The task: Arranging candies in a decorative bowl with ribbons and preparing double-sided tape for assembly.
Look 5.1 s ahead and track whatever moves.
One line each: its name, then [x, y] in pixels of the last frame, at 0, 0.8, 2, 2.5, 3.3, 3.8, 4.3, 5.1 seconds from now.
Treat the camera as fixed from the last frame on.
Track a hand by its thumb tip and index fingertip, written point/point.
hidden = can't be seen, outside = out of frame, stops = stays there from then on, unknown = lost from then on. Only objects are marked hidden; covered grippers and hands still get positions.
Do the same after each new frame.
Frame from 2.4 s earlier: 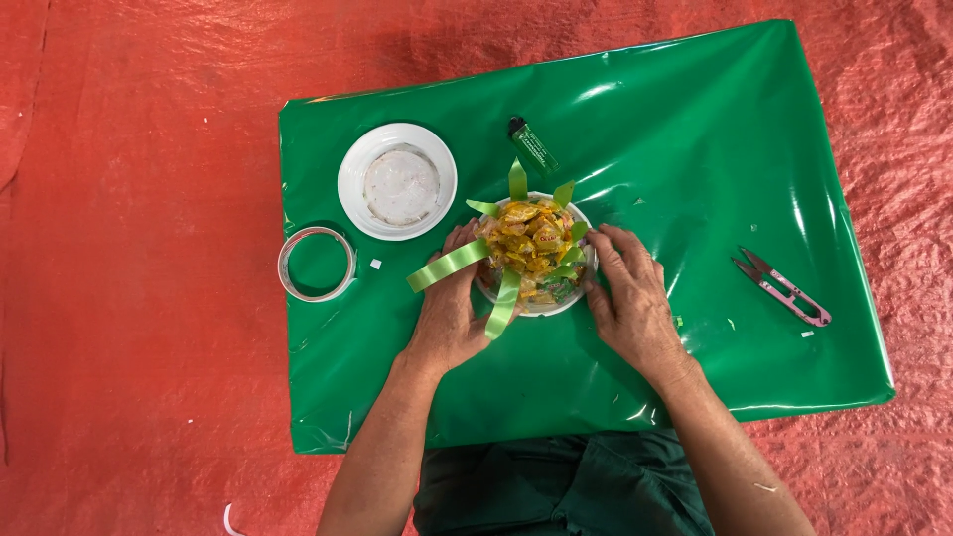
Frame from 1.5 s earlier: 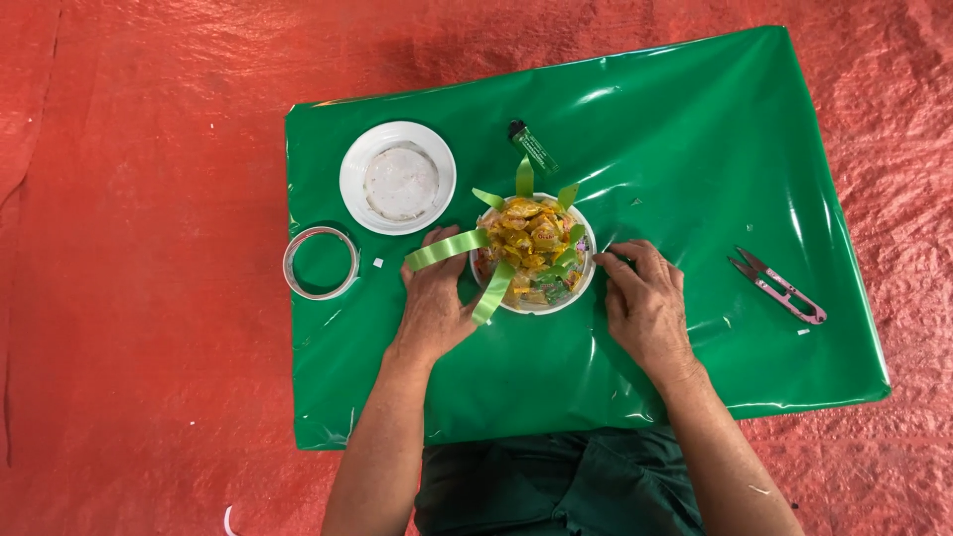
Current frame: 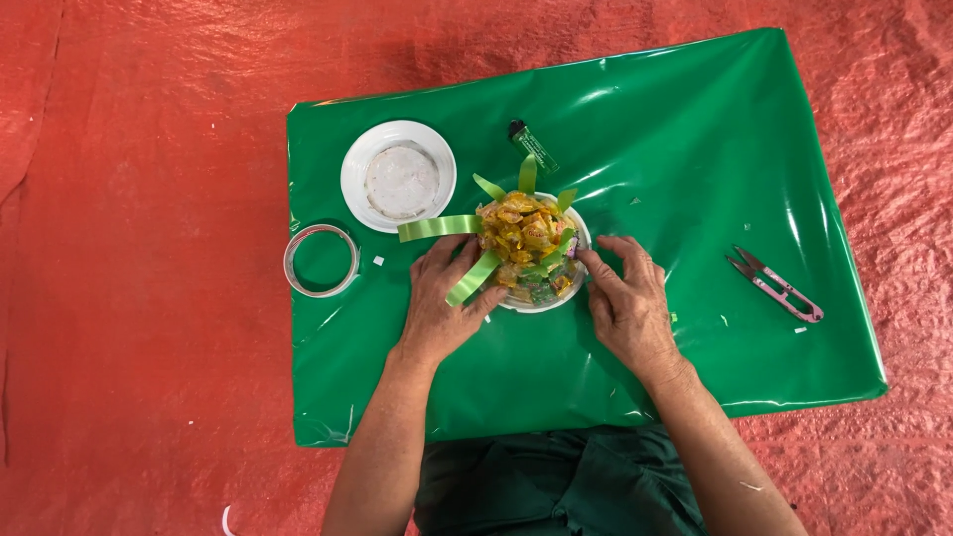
left hand: [509, 286]/[481, 240] [508, 291]/[476, 236] [472, 278]/[460, 224] [465, 274]/[455, 230] [443, 285]/[441, 224] [440, 285]/[444, 223] [441, 281]/[435, 221] [439, 275]/[430, 223]
right hand: [597, 283]/[579, 253] [606, 291]/[580, 280] [589, 305]/[583, 267] [588, 294]/[579, 250] [570, 291]/[571, 275] [592, 262]/[578, 249] [589, 271]/[566, 246] [590, 269]/[577, 237]

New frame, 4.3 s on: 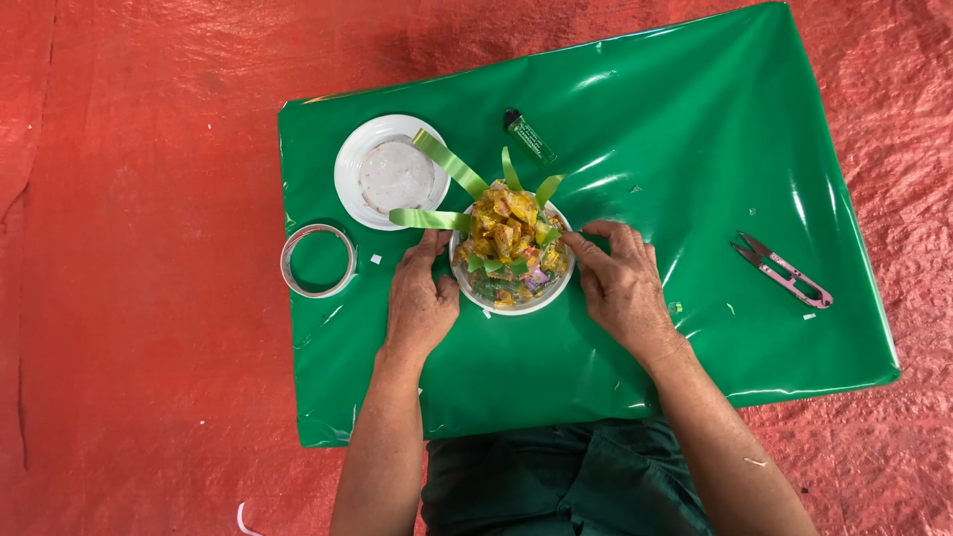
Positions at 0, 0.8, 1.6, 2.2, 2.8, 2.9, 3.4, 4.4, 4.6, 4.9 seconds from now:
left hand: [439, 277]/[430, 217] [437, 272]/[426, 219] [429, 260]/[420, 211] [434, 261]/[422, 213] [434, 263]/[423, 215] [434, 264]/[422, 214] [431, 264]/[421, 218] [438, 257]/[428, 212] stops
right hand: [589, 263]/[565, 238] [591, 260]/[576, 228] [574, 295]/[548, 269] [566, 270]/[541, 239] [562, 269]/[532, 239] [560, 271]/[534, 237] [573, 271]/[556, 243] [563, 259]/[544, 222] [565, 261]/[549, 219] [576, 266]/[559, 230]

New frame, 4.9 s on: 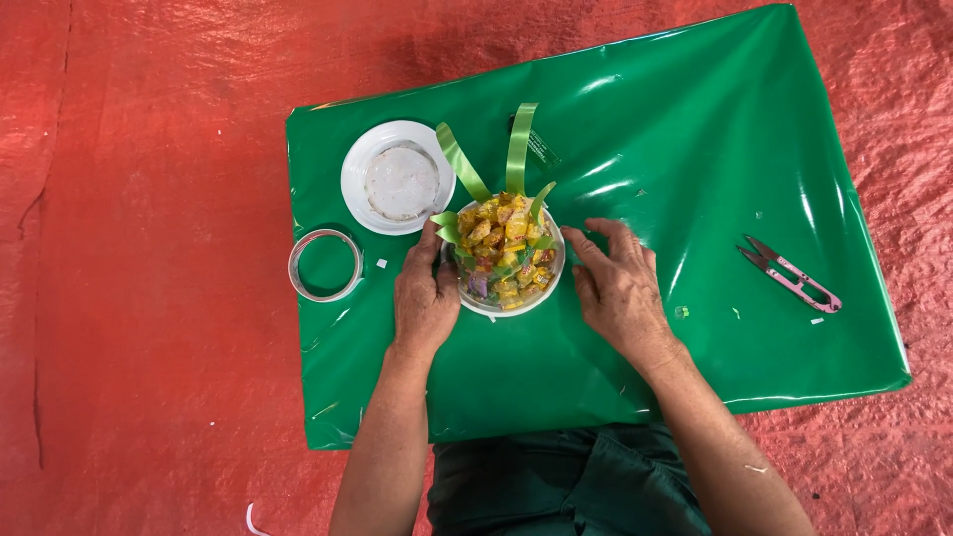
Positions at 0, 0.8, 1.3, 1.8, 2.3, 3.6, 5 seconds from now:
candy arrangement in white bowl with green ribbons: [502, 249] [504, 248] [503, 247] [507, 253] [553, 270] stops
left hand: [444, 262]/[431, 215] [447, 261]/[435, 213] [440, 263]/[429, 213] [435, 266]/[423, 218] [486, 248]/[494, 200] [308, 369]/[306, 348] [549, 240]/[551, 219]
right hand: [580, 271]/[564, 235] [577, 271]/[559, 238] [586, 264]/[576, 225] [576, 257]/[569, 217] [621, 313]/[610, 278] [735, 473]/[716, 465] [721, 445]/[707, 405]

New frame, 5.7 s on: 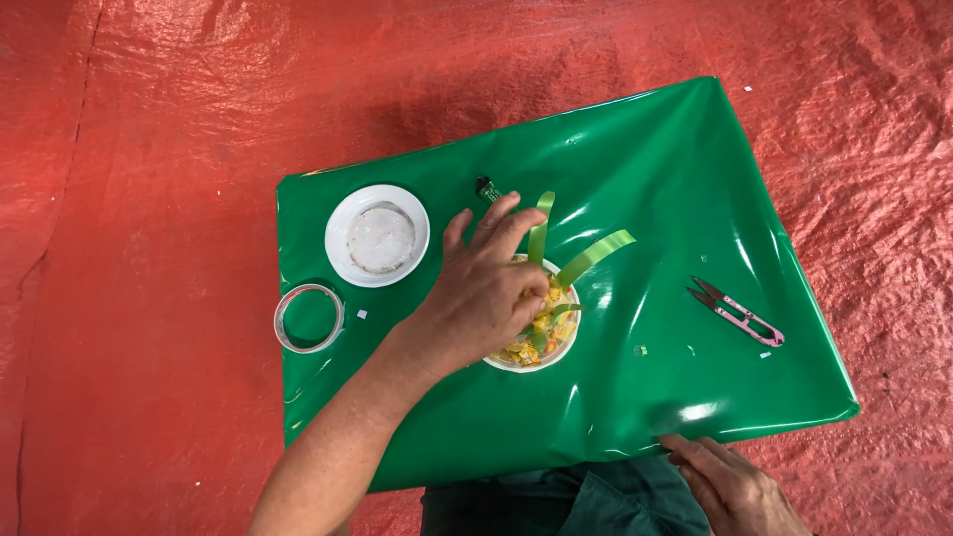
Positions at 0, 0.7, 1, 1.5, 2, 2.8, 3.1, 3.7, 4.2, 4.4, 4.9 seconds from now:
candy arrangement in white bowl with green ribbons: [526, 311] [526, 311] [526, 311] [526, 311] [526, 311] [526, 311] [526, 311] [520, 305] [487, 328] [477, 332] [549, 296]
left hand: [541, 297]/[531, 304] [531, 298]/[525, 297] [530, 301]/[525, 300] [535, 313]/[529, 272] [533, 317]/[527, 271] [479, 398]/[455, 352] [488, 386]/[457, 330] [448, 318]/[444, 293] [428, 346]/[430, 322] [420, 352]/[421, 327] [494, 313]/[493, 289]
right hand: [682, 471]/[662, 435] [680, 467]/[661, 431] [683, 463]/[664, 429] [683, 463]/[663, 428] [685, 461]/[665, 429] [622, 352]/[619, 319] [568, 359]/[578, 320] [578, 319]/[573, 315] [550, 340]/[539, 332] [538, 340]/[529, 336] [608, 298]/[606, 293]

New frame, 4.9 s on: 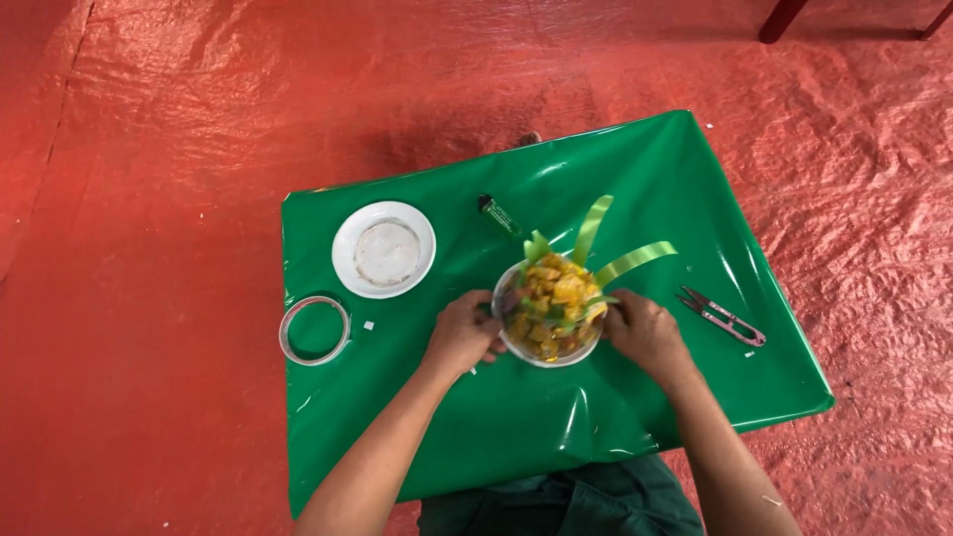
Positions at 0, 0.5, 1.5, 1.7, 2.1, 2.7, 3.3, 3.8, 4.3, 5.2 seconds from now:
candy arrangement in white bowl with green ribbons: [549, 308] [624, 225] [630, 215] stops
white plastic plate with clear center: [384, 250] [384, 250] [384, 250] [388, 248] [518, 342] [571, 375] [567, 370] stops
roll of white double-sided tape: [314, 331] [314, 331] [314, 331] [314, 331] [314, 331] [314, 331] [314, 331] [314, 331] [313, 332] [503, 462]
left hand: [500, 323]/[496, 302] [568, 238]/[561, 223] [442, 429]/[441, 407] [452, 429]/[452, 411] [459, 431]/[460, 414] [565, 417]/[541, 360] [569, 410]/[538, 353] [441, 375]/[418, 345] [333, 363]/[327, 351] [535, 499]/[523, 499]
right hand: [604, 309]/[600, 305] [673, 256]/[668, 240] [435, 294]/[431, 272] [439, 271]/[432, 273] [575, 373]/[555, 374] [610, 418]/[616, 380] [612, 414]/[602, 386] [683, 407]/[671, 385] [671, 411]/[653, 393] [576, 486]/[572, 476]

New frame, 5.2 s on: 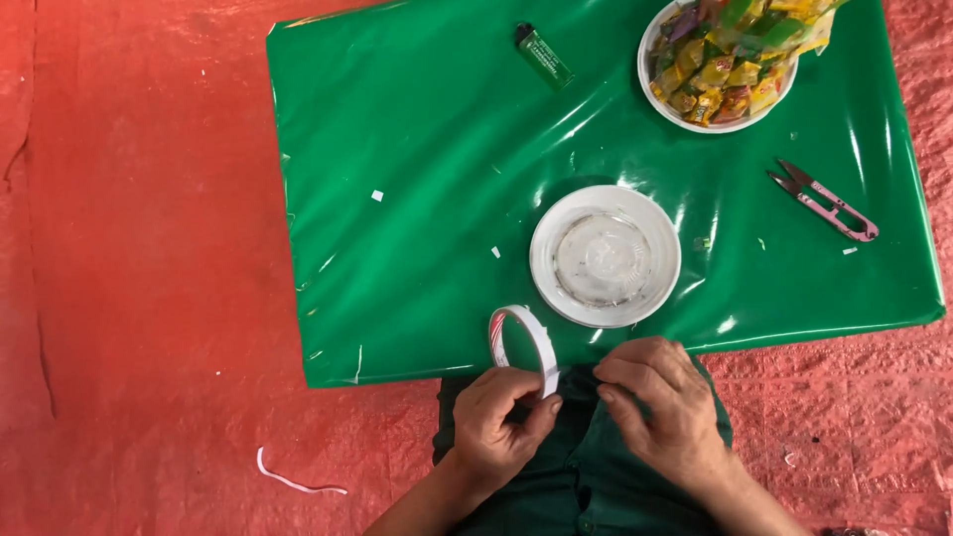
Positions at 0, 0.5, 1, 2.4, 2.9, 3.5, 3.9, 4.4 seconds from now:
roll of white double-sided tape: [523, 354] [528, 363] [538, 359] [554, 365] [536, 344] [546, 361] [552, 360] [516, 325]
left hand: [556, 394]/[542, 393] [567, 402]/[551, 395] [554, 409]/[558, 359] [556, 419]/[581, 394] [536, 397]/[558, 366] [562, 430]/[539, 394] [564, 429]/[555, 379] [530, 366]/[530, 365]
right hand: [605, 385]/[601, 374] [577, 394]/[579, 387] [579, 387]/[576, 384] [610, 364]/[602, 341] [635, 367]/[630, 373] [648, 370]/[644, 383] [639, 379]/[636, 389] [632, 366]/[630, 376]

